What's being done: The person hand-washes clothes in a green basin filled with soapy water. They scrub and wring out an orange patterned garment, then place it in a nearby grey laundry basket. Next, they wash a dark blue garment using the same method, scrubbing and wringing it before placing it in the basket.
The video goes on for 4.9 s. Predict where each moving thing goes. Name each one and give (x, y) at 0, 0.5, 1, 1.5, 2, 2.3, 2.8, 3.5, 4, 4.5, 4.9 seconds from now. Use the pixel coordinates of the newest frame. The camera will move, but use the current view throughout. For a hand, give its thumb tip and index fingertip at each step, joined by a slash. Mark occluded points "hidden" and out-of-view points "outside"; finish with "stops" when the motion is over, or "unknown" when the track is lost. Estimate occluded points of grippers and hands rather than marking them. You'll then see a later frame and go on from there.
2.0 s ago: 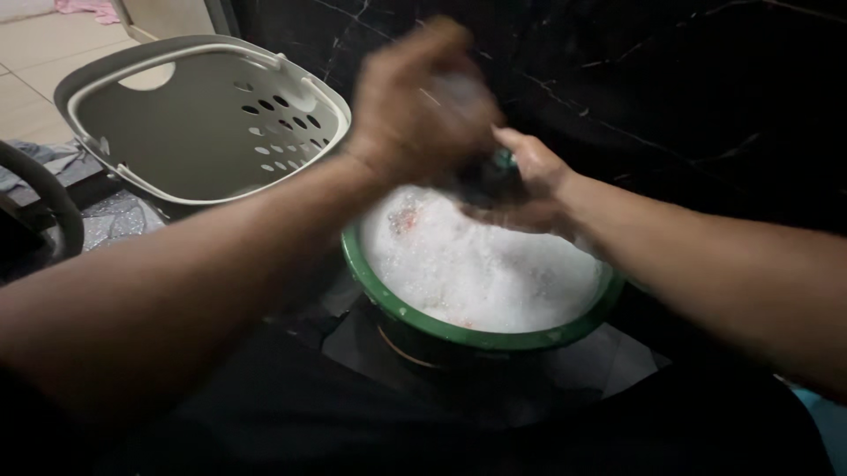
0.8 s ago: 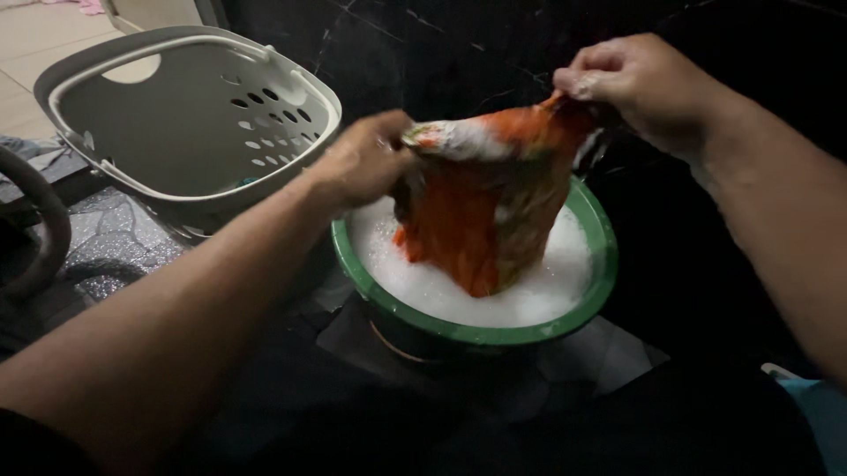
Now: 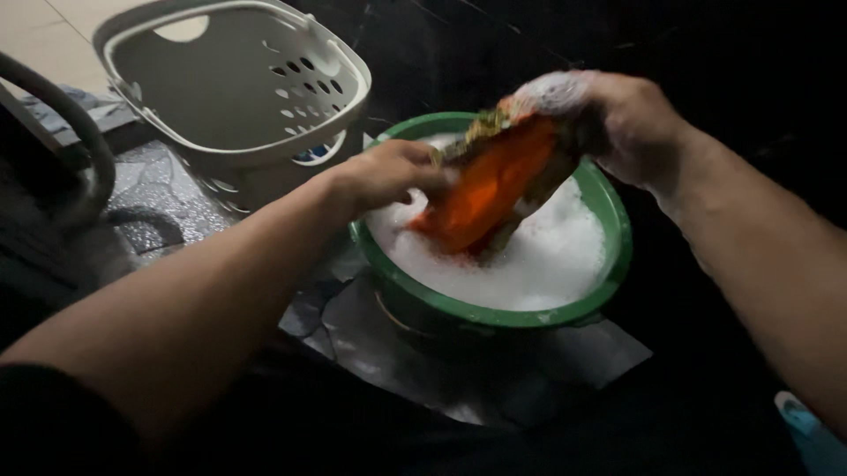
orange patterned garment: (500, 178) (478, 220) (483, 202) (488, 199) (467, 242) (492, 197) (480, 225) (493, 205) (525, 176) (465, 238) (512, 199)
left hand: (457, 171)/(456, 173) (480, 160)/(501, 193) (483, 98)/(497, 150) (479, 110)/(508, 145) (527, 139)/(533, 171) (526, 140)/(504, 134) (509, 105)/(537, 128) (540, 122)/(532, 123) (471, 89)/(480, 127) (532, 127)/(537, 172) (515, 176)/(501, 183)
right hand: (564, 88)/(525, 102) (457, 140)/(465, 150) (506, 121)/(487, 146) (518, 106)/(514, 120) (503, 153)/(508, 141) (544, 120)/(515, 128) (467, 162)/(490, 146) (538, 141)/(524, 125) outside/(641, 52) (482, 142)/(496, 144) (582, 82)/(561, 90)

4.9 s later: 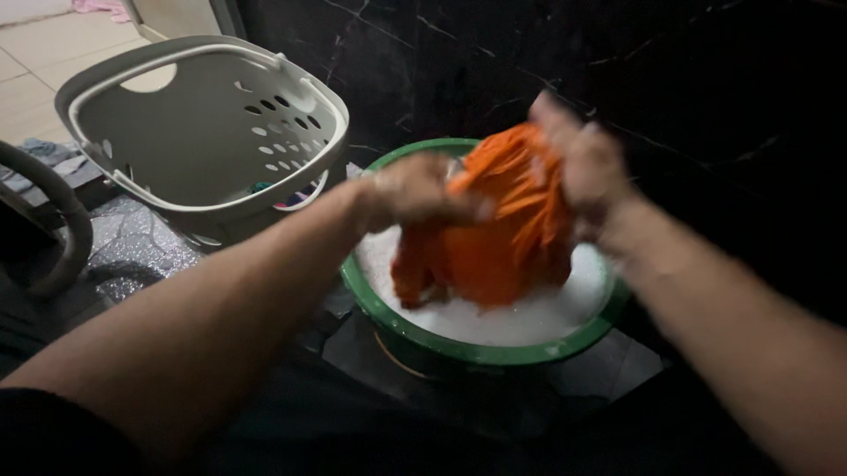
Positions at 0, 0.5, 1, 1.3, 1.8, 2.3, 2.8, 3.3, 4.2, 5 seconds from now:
orange patterned garment: (496, 225) (473, 261) (495, 248) (511, 216) (504, 245) (492, 241) (503, 213) (498, 271) hidden (485, 221)
left hand: (497, 206)/(484, 209) (495, 145)/(529, 171) (502, 148)/(504, 180) (501, 192)/(492, 177) (509, 143)/(532, 183) (501, 143)/(505, 175) (460, 121)/(494, 147) (531, 150)/(536, 184) (430, 331)/(440, 284) (467, 115)/(511, 157)
right hand: (551, 109)/(532, 114) (449, 191)/(474, 176) (518, 170)/(515, 166) (586, 78)/(576, 130) (472, 151)/(490, 163) (524, 169)/(501, 156) (557, 91)/(555, 129) (491, 159)/(508, 179) (458, 331)/(447, 293) (484, 150)/(486, 137)

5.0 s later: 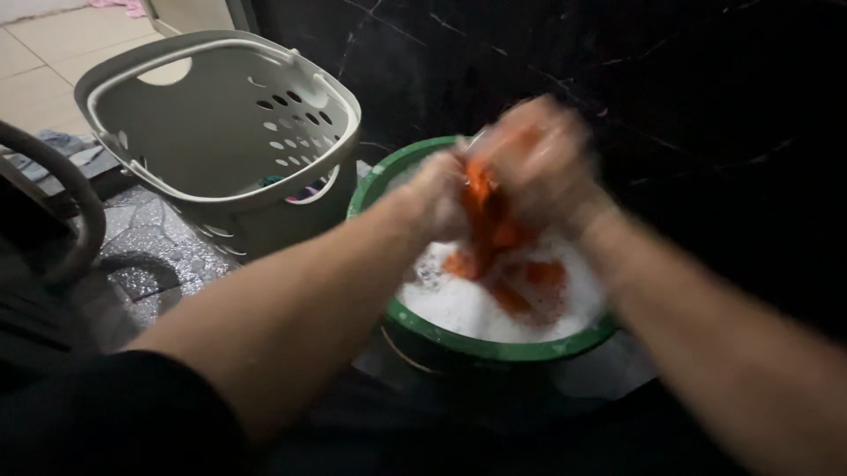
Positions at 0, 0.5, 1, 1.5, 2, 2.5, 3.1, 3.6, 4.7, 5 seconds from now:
orange patterned garment: (496, 222) (495, 248) (559, 176) (502, 242) (489, 226) (507, 226) (504, 232) (528, 190) (529, 193) (486, 245)
left hand: (481, 116)/(523, 158) (510, 193)/(529, 217) (514, 245)/(512, 229) (518, 150)/(539, 183) (510, 126)/(521, 167) (506, 116)/(522, 152) (532, 149)/(521, 176) (479, 116)/(488, 154) (477, 158)/(484, 177) (514, 126)/(543, 165)
right hand: (497, 151)/(499, 138) (489, 174)/(501, 184) (679, 24)/(647, 32) (490, 141)/(511, 158) (521, 155)/(492, 164) (482, 142)/(515, 128) (534, 153)/(531, 136) (620, 44)/(602, 75) (627, 70)/(579, 101) (467, 174)/(487, 170)

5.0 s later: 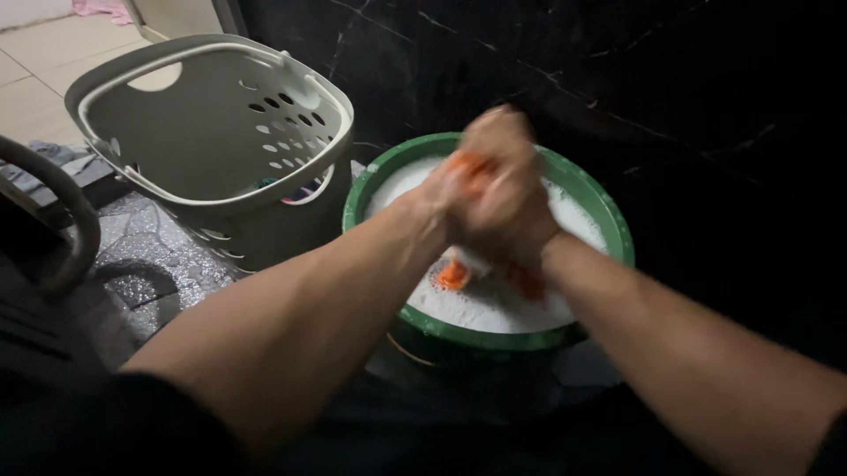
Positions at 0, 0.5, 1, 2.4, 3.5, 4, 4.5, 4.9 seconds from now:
orange patterned garment: (479, 245) (499, 230) (517, 223) (490, 271) (489, 249) (504, 234) (548, 163) (493, 216)
left hand: (505, 126)/(535, 164) (496, 134)/(508, 173) (470, 148)/(482, 164) (507, 126)/(532, 170) (505, 111)/(536, 142) (508, 147)/(544, 172) (484, 177)/(491, 199) (491, 148)/(522, 163)
right hand: (458, 174)/(478, 169) (527, 148)/(517, 130) (561, 101)/(565, 121) (470, 173)/(498, 189) (505, 134)/(505, 129) (506, 148)/(510, 134) outside/(656, 21) (478, 137)/(511, 138)

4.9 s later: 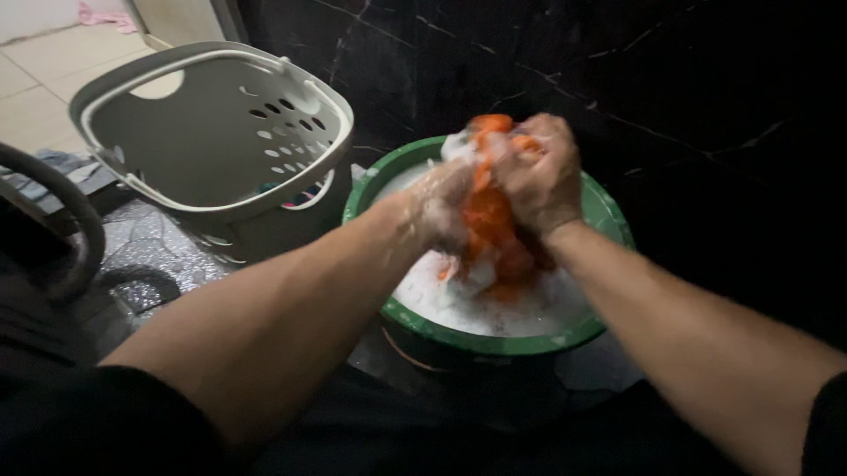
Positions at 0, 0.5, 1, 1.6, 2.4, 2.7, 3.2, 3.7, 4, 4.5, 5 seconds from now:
orange patterned garment: (490, 218) (473, 225) (516, 194) (489, 257) (455, 245) (474, 266) (495, 223) (488, 276) (494, 280) (522, 213) (511, 240)
left hand: (487, 151)/(518, 165) (509, 132)/(494, 155) (446, 132)/(465, 157) (515, 127)/(525, 164) (488, 124)/(509, 160) (499, 143)/(516, 174) (509, 171)/(503, 154) (504, 114)/(538, 148) (512, 132)/(542, 167) (488, 230)/(479, 218) (502, 156)/(525, 185)
right hand: (472, 140)/(505, 140) (506, 170)/(485, 166) (616, 48)/(589, 82) (483, 139)/(498, 143) (427, 212)/(454, 191) (465, 181)/(480, 179) (572, 88)/(526, 120) (447, 199)/(470, 195) (462, 173)/(484, 171) (583, 74)/(546, 97) (478, 144)/(497, 153)

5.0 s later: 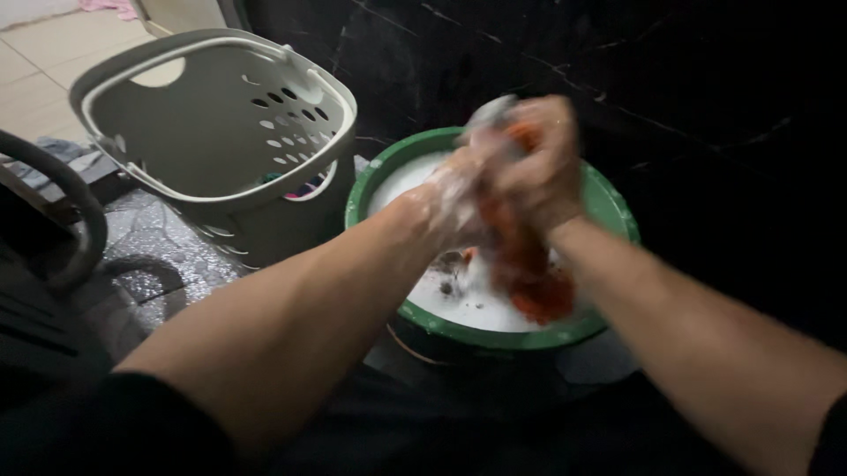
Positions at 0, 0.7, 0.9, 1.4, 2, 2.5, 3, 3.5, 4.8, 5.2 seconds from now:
orange patterned garment: (513, 231) (490, 216) (535, 170) (518, 225) (528, 184) (484, 249) (494, 227) (522, 178) (540, 157) (487, 228)
left hand: (505, 144)/(528, 175) (505, 142)/(518, 133) (508, 212)/(504, 208) (509, 145)/(537, 172) (535, 192)/(516, 203) (515, 126)/(538, 158) (518, 139)/(525, 162) (452, 193)/(439, 194) (490, 200)/(480, 185) (522, 110)/(552, 149)
right hand: (480, 132)/(500, 141) (530, 112)/(503, 130) (646, 14)/(588, 50) (506, 124)/(520, 152) (580, 43)/(541, 70) (482, 161)/(498, 158) (516, 142)/(539, 129) (639, 23)/(616, 83) outside/(586, 15) (478, 124)/(494, 128)

